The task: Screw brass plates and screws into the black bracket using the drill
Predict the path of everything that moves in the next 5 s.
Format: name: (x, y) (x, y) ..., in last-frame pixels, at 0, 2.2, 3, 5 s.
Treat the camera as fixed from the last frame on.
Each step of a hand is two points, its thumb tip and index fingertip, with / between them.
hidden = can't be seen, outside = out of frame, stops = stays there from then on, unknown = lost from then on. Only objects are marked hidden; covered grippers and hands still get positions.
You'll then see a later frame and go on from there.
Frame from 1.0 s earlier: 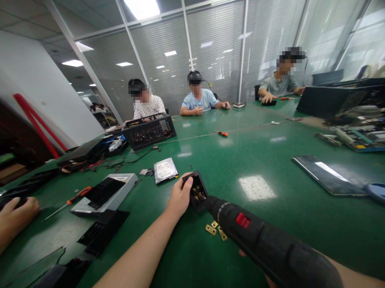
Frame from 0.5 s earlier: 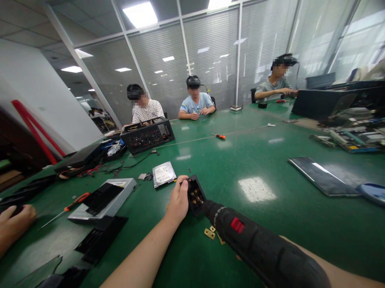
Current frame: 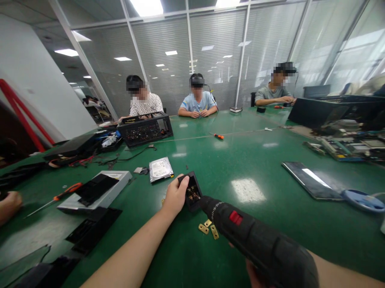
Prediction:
left hand: (188, 177)/(186, 187) (185, 174)/(188, 184) (184, 175)/(188, 175) (184, 175)/(187, 179)
right hand: (257, 281)/(240, 261) (250, 257)/(227, 209) (264, 278)/(232, 213) unknown

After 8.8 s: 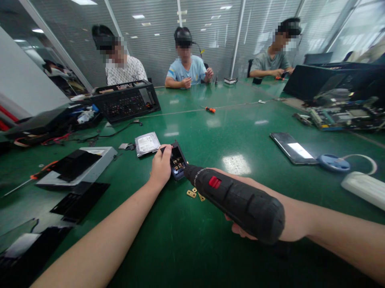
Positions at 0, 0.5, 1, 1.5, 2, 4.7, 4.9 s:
left hand: (169, 146)/(173, 151) (170, 145)/(175, 150) (170, 145)/(175, 150) (170, 145)/(175, 149) (170, 145)/(175, 149) (156, 143)/(173, 148) (155, 143)/(173, 148)

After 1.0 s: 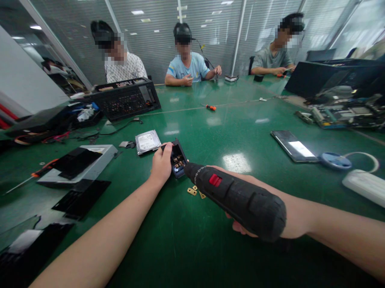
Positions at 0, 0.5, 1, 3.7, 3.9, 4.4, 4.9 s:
left hand: (170, 143)/(175, 148) (170, 142)/(175, 147) (170, 143)/(175, 147) (156, 141)/(174, 146) stops

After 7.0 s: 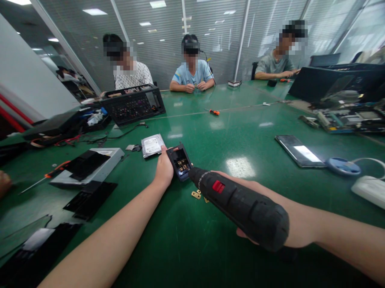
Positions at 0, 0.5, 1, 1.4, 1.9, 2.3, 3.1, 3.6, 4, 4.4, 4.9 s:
left hand: (163, 143)/(179, 149) (162, 143)/(178, 148) (162, 143)/(179, 148) (161, 144)/(178, 147) (164, 145)/(180, 150) (174, 145)/(181, 151) stops
right hand: (243, 248)/(215, 170) (242, 246)/(215, 172) (242, 245)/(214, 174) (242, 246)/(212, 171) (242, 248)/(213, 173) (243, 246)/(217, 175) (240, 249)/(210, 172) (244, 244)/(219, 172) (244, 249)/(217, 173) (244, 252)/(215, 174) (239, 257)/(203, 172)

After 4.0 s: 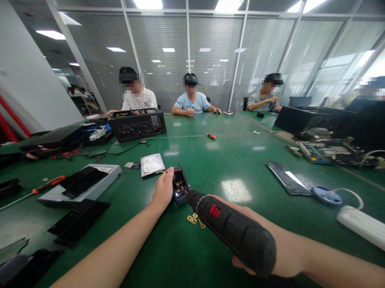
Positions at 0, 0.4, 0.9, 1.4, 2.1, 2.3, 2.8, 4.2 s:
left hand: (174, 167)/(180, 173) (174, 168)/(179, 173) (175, 167)/(179, 173) (179, 170)/(179, 172) (181, 170)/(180, 172) (181, 170)/(180, 173) (178, 171)/(172, 167) (175, 168)/(178, 177)
right hand: (242, 283)/(215, 197) (242, 286)/(213, 198) outside/(202, 195) outside/(204, 196) (237, 280)/(205, 197) (238, 281)/(209, 195) (238, 284)/(208, 194) (236, 278)/(211, 195)

